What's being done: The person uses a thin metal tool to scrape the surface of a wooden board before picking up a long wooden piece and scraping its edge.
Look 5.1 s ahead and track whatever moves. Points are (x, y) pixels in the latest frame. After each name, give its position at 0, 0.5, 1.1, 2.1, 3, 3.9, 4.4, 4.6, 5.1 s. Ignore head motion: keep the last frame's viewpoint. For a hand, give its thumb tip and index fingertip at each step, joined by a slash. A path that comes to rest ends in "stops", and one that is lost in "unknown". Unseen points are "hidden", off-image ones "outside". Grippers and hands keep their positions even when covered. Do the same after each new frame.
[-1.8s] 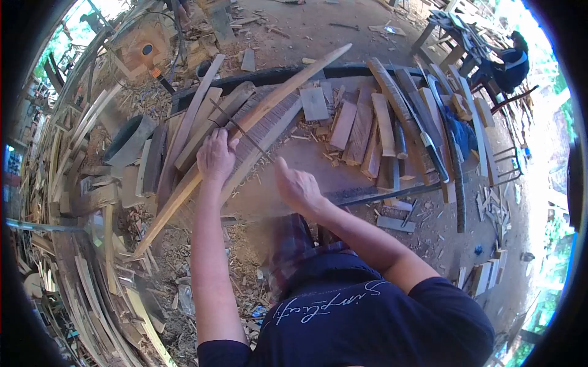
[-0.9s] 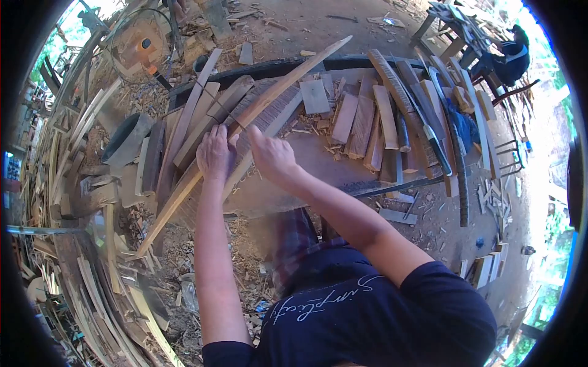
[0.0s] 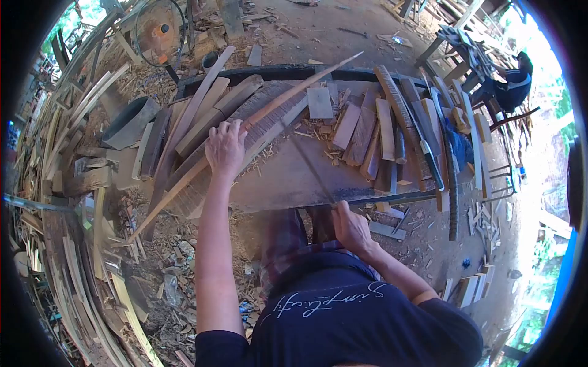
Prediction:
long curved tapered wooden piece: (248, 124) (256, 132) (262, 126) (260, 128) (261, 126) (260, 125) stops
thin metal file: (311, 169) (272, 139) (243, 112) (255, 128) (262, 138) (255, 130) (246, 120) (247, 120) (251, 123)
left hand: (245, 134)/(236, 124) (244, 124)/(239, 123) (238, 122)/(233, 127) (236, 121)/(232, 125) (236, 121)/(233, 126) (237, 124)/(233, 128) (238, 123)/(233, 127) (237, 122)/(233, 126) (233, 118)/(229, 124)
right hand: (333, 215)/(339, 211) (299, 183)/(306, 180) (275, 153)/(277, 148) (290, 175)/(291, 167) (294, 184)/(294, 178) (288, 176)/(288, 169) (277, 162)/(279, 157) (279, 162)/(282, 156) (288, 163)/(288, 156)

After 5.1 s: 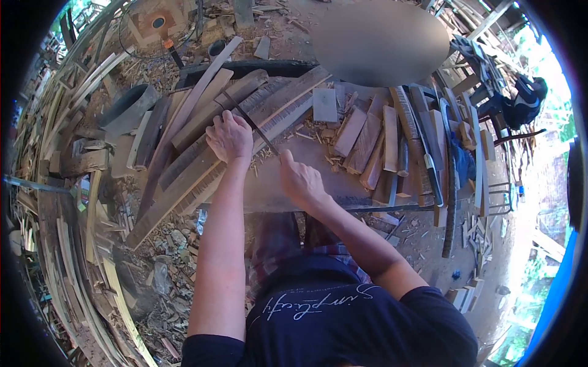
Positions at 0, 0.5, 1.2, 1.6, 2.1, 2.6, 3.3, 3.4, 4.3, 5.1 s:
long curved tapered wooden piece: (258, 121) (259, 129) stops
thin metal file: (251, 122) (261, 136) (256, 125) (251, 116) (259, 132) (253, 124) (255, 125) (254, 125) (246, 114) (252, 123)
right hand: (286, 167)/(286, 160) (289, 179)/(290, 170) (283, 174)/(285, 164) (278, 165)/(280, 157) (286, 179)/(288, 169) (280, 175)/(282, 167) (285, 175)/(288, 168) (284, 177)/(286, 168) (273, 163)/(275, 153) (281, 176)/(283, 167)

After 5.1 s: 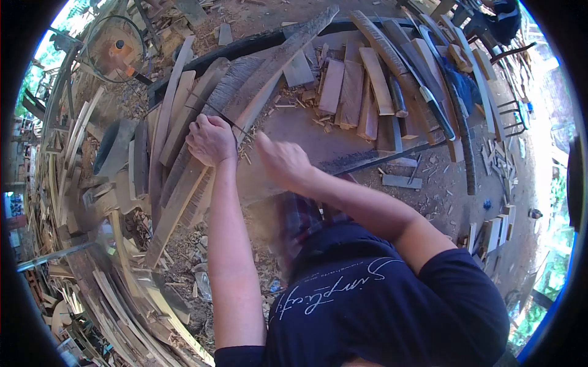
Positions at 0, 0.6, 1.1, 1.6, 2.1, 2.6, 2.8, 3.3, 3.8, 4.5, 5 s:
long curved tapered wooden piece: (237, 117) (236, 116) (236, 117) (237, 116) (236, 118) (231, 114) (233, 115) (233, 115) (230, 116) (223, 114) (220, 115)
thin metal file: (221, 115) (214, 110) (230, 122) (233, 124) (220, 114) (209, 107) (228, 120) (253, 137) (354, 142) (275, 113) (213, 112)
left hand: (209, 118)/(206, 124) (208, 118)/(205, 123) (209, 117)/(205, 122) (209, 117)/(206, 124) (209, 118)/(206, 123) (208, 117)/(205, 122) (208, 116)/(204, 122) (205, 118)/(202, 123) (223, 120)/(209, 121) (218, 119)/(209, 118) (199, 116)/(203, 125)
right hand: (269, 157)/(267, 147) (260, 147)/(258, 137) (280, 162)/(279, 152) (282, 165)/(280, 155) (267, 150)/(267, 142) (252, 138)/(251, 129) (279, 160)/(276, 149) (307, 177)/(310, 170) (380, 199)/(386, 195) (325, 167)/(333, 162) (262, 148)/(269, 142)

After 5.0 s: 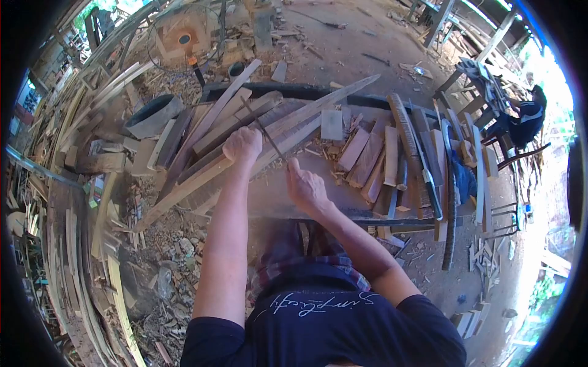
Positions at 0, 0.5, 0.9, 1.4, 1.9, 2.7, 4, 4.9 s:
thin metal file: (264, 129) (288, 121) (270, 130) (265, 134) (261, 126) (263, 128) (260, 125) (267, 134)
right hand: (288, 173)/(294, 171) (301, 170)/(306, 169) (291, 174)/(299, 171) (290, 173)/(294, 168) (284, 161)/(286, 155) (283, 159)/(285, 154) (279, 154)/(279, 150) (287, 172)/(289, 167)

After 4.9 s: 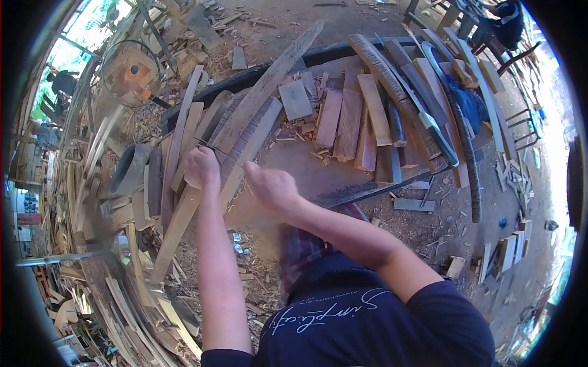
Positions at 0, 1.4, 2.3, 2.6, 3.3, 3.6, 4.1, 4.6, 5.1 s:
long curved tapered wooden piece: (223, 145) (226, 146) (225, 144) (225, 143) (226, 146) (226, 154) (236, 154) (230, 149) (232, 148)
thin metal file: (220, 151) (210, 150) (213, 150) (207, 146) (250, 179) (282, 199) (267, 169) (220, 157) (205, 144)
left hand: (199, 147)/(200, 153) (203, 151)/(208, 160) (203, 149)/(207, 160) (204, 150)/(208, 159) (204, 148)/(207, 159) (208, 155)/(209, 160) (219, 153)/(216, 159) (210, 154)/(208, 157) (211, 153)/(210, 157)
right hand: (259, 181)/(258, 174) (244, 174)/(245, 168) (248, 177)/(248, 173) (234, 163)/(233, 159) (297, 209)/(296, 203) (315, 229)/(320, 223) (311, 215)/(319, 209) (263, 188)/(270, 182) (250, 171)/(248, 165)

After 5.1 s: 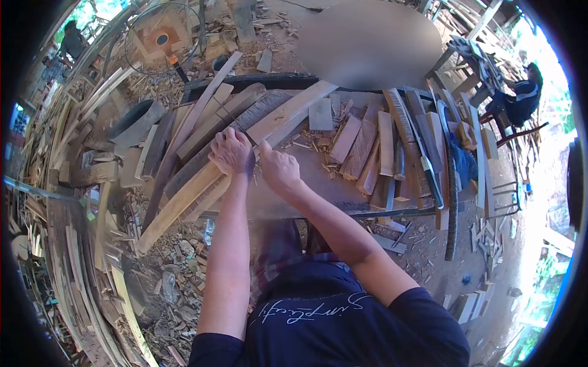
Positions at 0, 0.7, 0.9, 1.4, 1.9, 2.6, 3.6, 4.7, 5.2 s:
long curved tapered wooden piece: (256, 135) (255, 131) (254, 130) (256, 131) (256, 132) (254, 132) (253, 135) (259, 133) (247, 126)
thin metal file: (236, 122) (242, 128) (237, 122) (246, 131) (247, 131) (243, 126) (238, 119) stops
right hand: (269, 161)/(268, 155) (279, 173)/(279, 167) (275, 162)/(275, 156) (278, 170)/(278, 165) (280, 176)/(282, 171) (277, 168)/(277, 163) (272, 164)/(274, 158) (265, 155)/(268, 151) (273, 154)/(275, 149)

